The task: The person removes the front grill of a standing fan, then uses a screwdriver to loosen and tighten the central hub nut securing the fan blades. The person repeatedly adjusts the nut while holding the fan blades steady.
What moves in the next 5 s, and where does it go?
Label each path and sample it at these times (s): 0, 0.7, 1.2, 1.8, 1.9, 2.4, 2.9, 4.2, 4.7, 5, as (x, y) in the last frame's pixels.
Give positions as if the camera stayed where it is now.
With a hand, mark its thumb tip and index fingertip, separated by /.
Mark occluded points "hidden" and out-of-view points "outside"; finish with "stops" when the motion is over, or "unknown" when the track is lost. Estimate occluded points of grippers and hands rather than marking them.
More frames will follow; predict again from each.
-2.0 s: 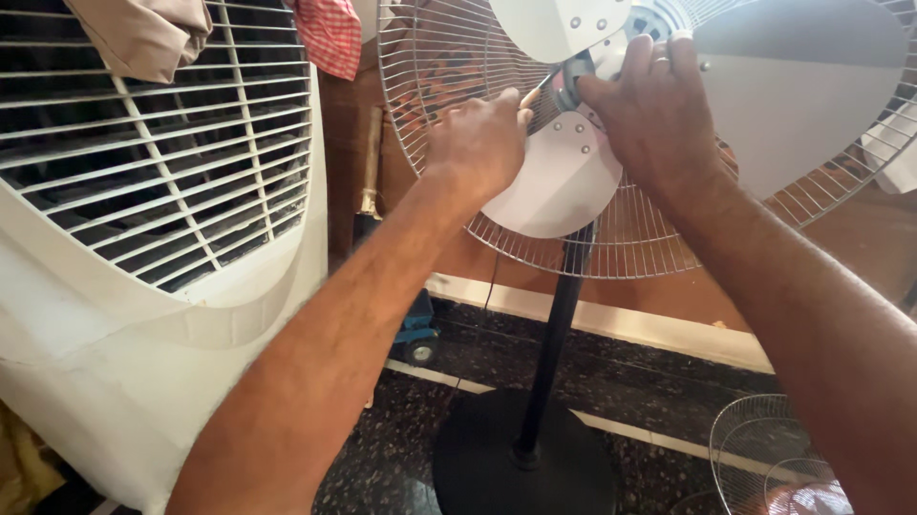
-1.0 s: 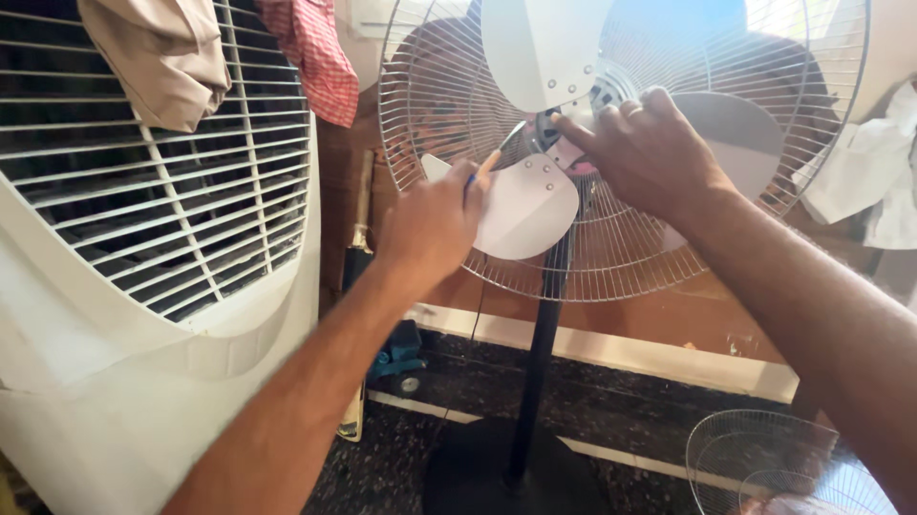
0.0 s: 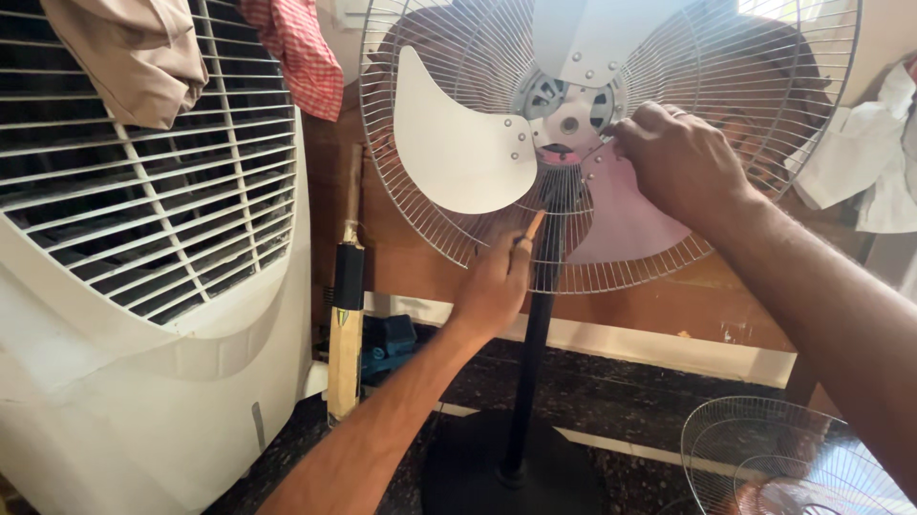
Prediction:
blue and orange screwdriver: (533, 227) (575, 205) (615, 174) (664, 197) (658, 203) (645, 212) (616, 207) (587, 191) (592, 188) (585, 195)
left hand: (524, 241)/(526, 239) (580, 211)/(572, 204) (555, 147)/(525, 93) (523, 129)/(569, 88) (527, 116)/(568, 75) (579, 195)/(542, 162) (532, 178)/(529, 135) (520, 228)/(505, 120) (545, 202)/(550, 89) (537, 188)/(560, 90)
right hand: (624, 144)/(607, 129) (592, 196)/(567, 210) (635, 197)/(629, 181) (674, 220)/(674, 190) (672, 226)/(670, 196) (655, 234)/(654, 203) (624, 240)/(617, 194) (602, 239)/(599, 193) (607, 234)/(602, 185) (599, 237)/(593, 189)

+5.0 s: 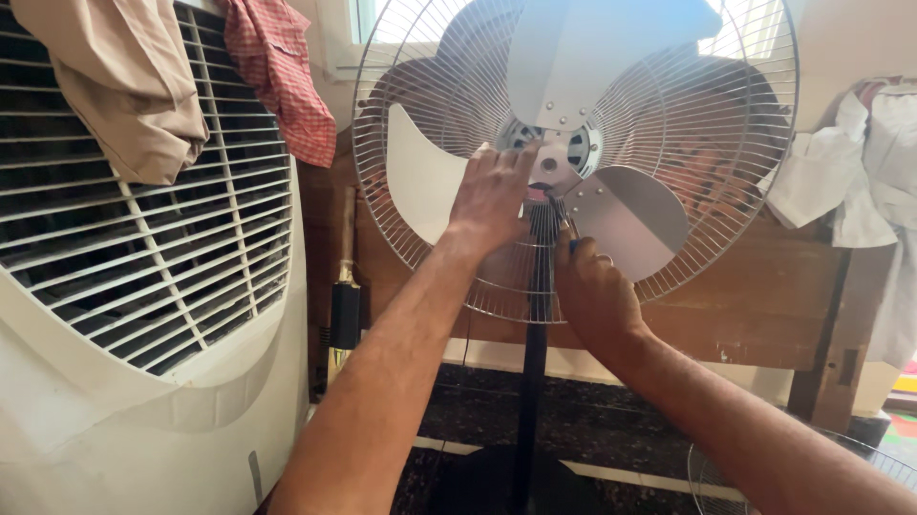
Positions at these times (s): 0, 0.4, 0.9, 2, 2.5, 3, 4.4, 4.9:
left hand: (520, 224)/(534, 135) (521, 227)/(538, 132) (531, 229)/(537, 132) (535, 229)/(541, 131) (554, 233)/(545, 132) stops
right hand: (581, 268)/(571, 224) (572, 271)/(561, 221) (572, 265)/(564, 225) (561, 249)/(565, 226) (571, 256)/(568, 219) (568, 246)/(565, 214) (570, 249)/(565, 211) (578, 249)/(568, 211)

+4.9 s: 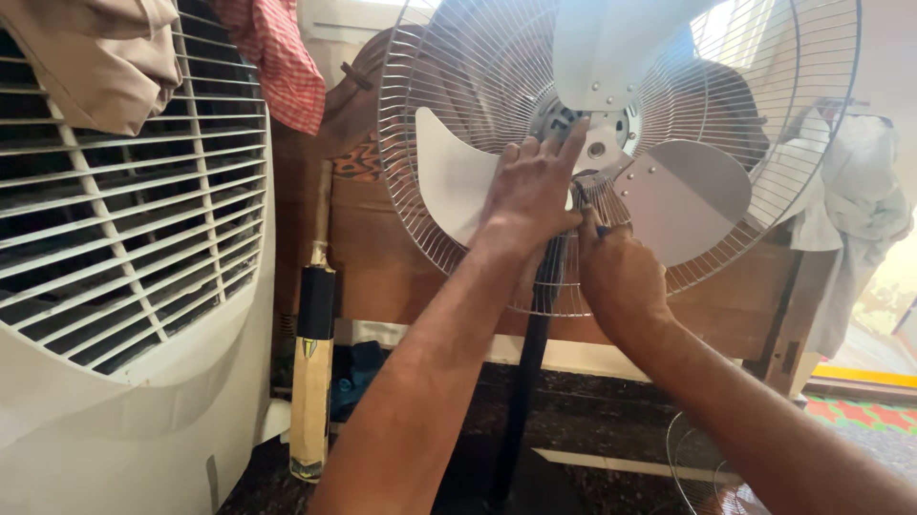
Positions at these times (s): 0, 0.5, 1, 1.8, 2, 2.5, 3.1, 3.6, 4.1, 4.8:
left hand: (574, 222)/(577, 117) (575, 224)/(577, 118) (573, 223)/(578, 115) (552, 208)/(577, 114) (557, 214)/(573, 115) (565, 221)/(573, 119) (553, 205)/(568, 122) (564, 216)/(570, 117) stops

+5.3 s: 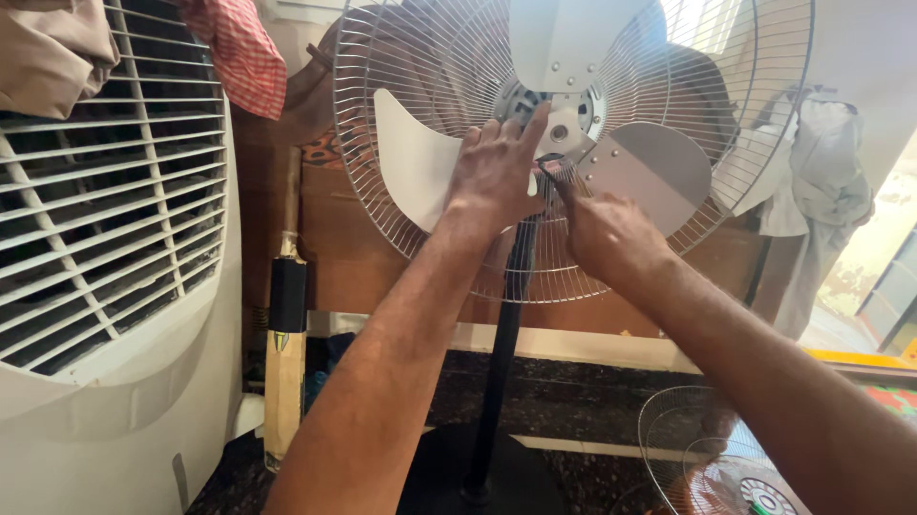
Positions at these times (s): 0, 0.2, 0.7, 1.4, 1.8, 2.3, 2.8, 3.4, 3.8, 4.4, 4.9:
blue and orange screwdriver: (562, 187) (558, 198) (560, 193) (637, 213) (675, 188) (633, 150) (628, 153) (620, 147) stops
three-blade metal fan rotor: (559, 132) (560, 133) (556, 132) (547, 132) (546, 125) (543, 122) (548, 124) (553, 125) (554, 119) stops
left hand: (538, 214)/(541, 101) (540, 209)/(540, 100) (532, 210)/(539, 99) (563, 187)/(532, 96) (575, 138)/(542, 104) (576, 142)/(541, 113) (571, 135)/(556, 102) (574, 134)/(559, 99) (574, 126)/(553, 96) stops
right hand: (583, 224)/(570, 185) (572, 226)/(561, 185) (579, 223)/(553, 165) (659, 257)/(637, 197) (686, 229)/(682, 179) (650, 176)/(628, 140) (652, 184)/(626, 141) (644, 176)/(621, 133) (642, 179)/(623, 139) stops

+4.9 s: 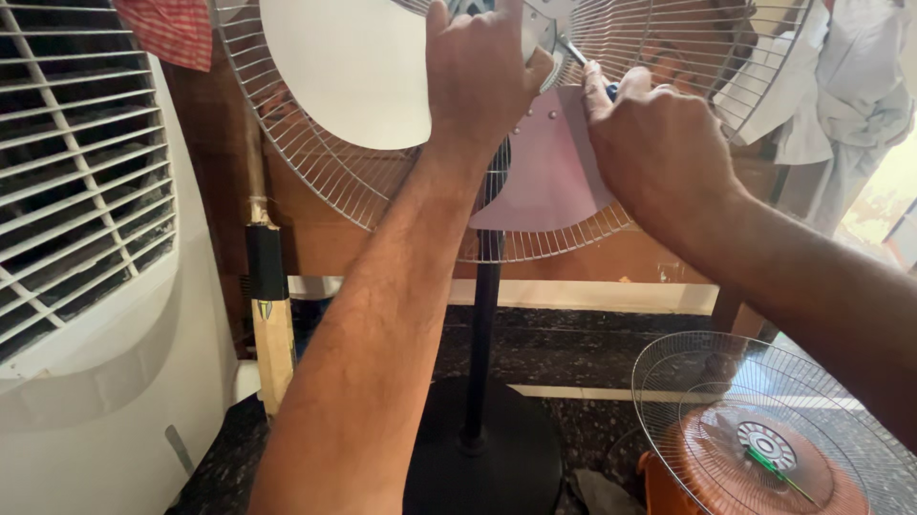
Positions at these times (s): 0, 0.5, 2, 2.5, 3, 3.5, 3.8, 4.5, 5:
left hand: (536, 45)/(513, 8) (540, 50)/(511, 8) (548, 52)/(518, 20) (550, 50)/(523, 20) (546, 54)/(519, 23) (542, 60)/(514, 19) (542, 60)/(513, 24) (541, 60)/(511, 27) (535, 65)/(506, 38)
right hand: (622, 117)/(591, 63) (614, 118)/(591, 62) (616, 98)/(581, 45) (620, 98)/(581, 46) (611, 102)/(576, 49) (607, 118)/(576, 62) (614, 107)/(582, 51) (613, 108)/(576, 54) (600, 114)/(568, 59)

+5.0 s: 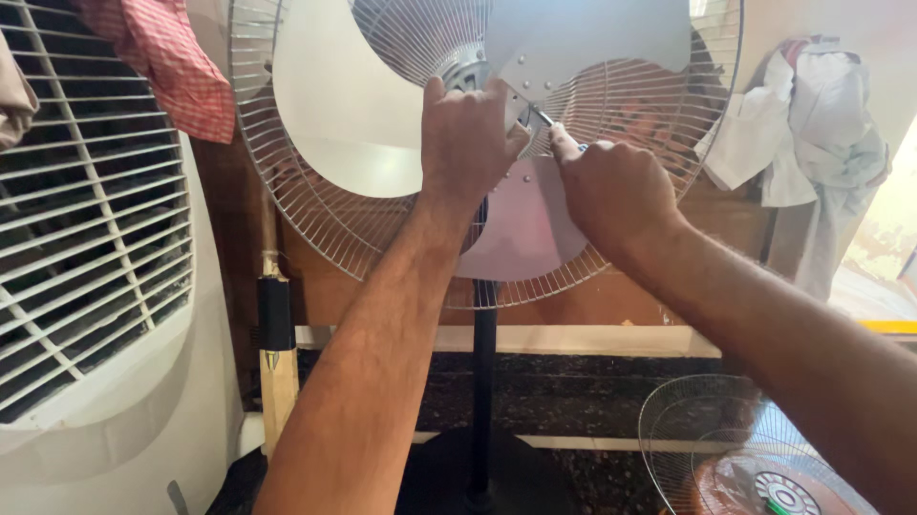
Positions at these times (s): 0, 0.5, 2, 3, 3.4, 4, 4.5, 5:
blue and orange screwdriver: (559, 130) (562, 130) (569, 179) (557, 99) (546, 93) (537, 93) (536, 73) (534, 79)
three-blade metal fan rotor: (496, 119) (498, 120) (500, 127) (500, 118) (501, 123) (505, 119) (514, 122) (513, 118)
left hand: (525, 127)/(497, 105) (527, 130)/(500, 102) (528, 134)/(498, 76) (532, 154)/(487, 80) (521, 151)/(513, 104) (527, 155)/(512, 109) (529, 157)/(518, 111) (529, 152)/(519, 106)
right hand: (585, 168)/(554, 121) (590, 162)/(559, 121) (604, 211)/(564, 163) (591, 133)/(580, 97) (587, 117)/(545, 88) (571, 110)/(540, 85) (577, 101)/(546, 71) (576, 106)/(535, 73)

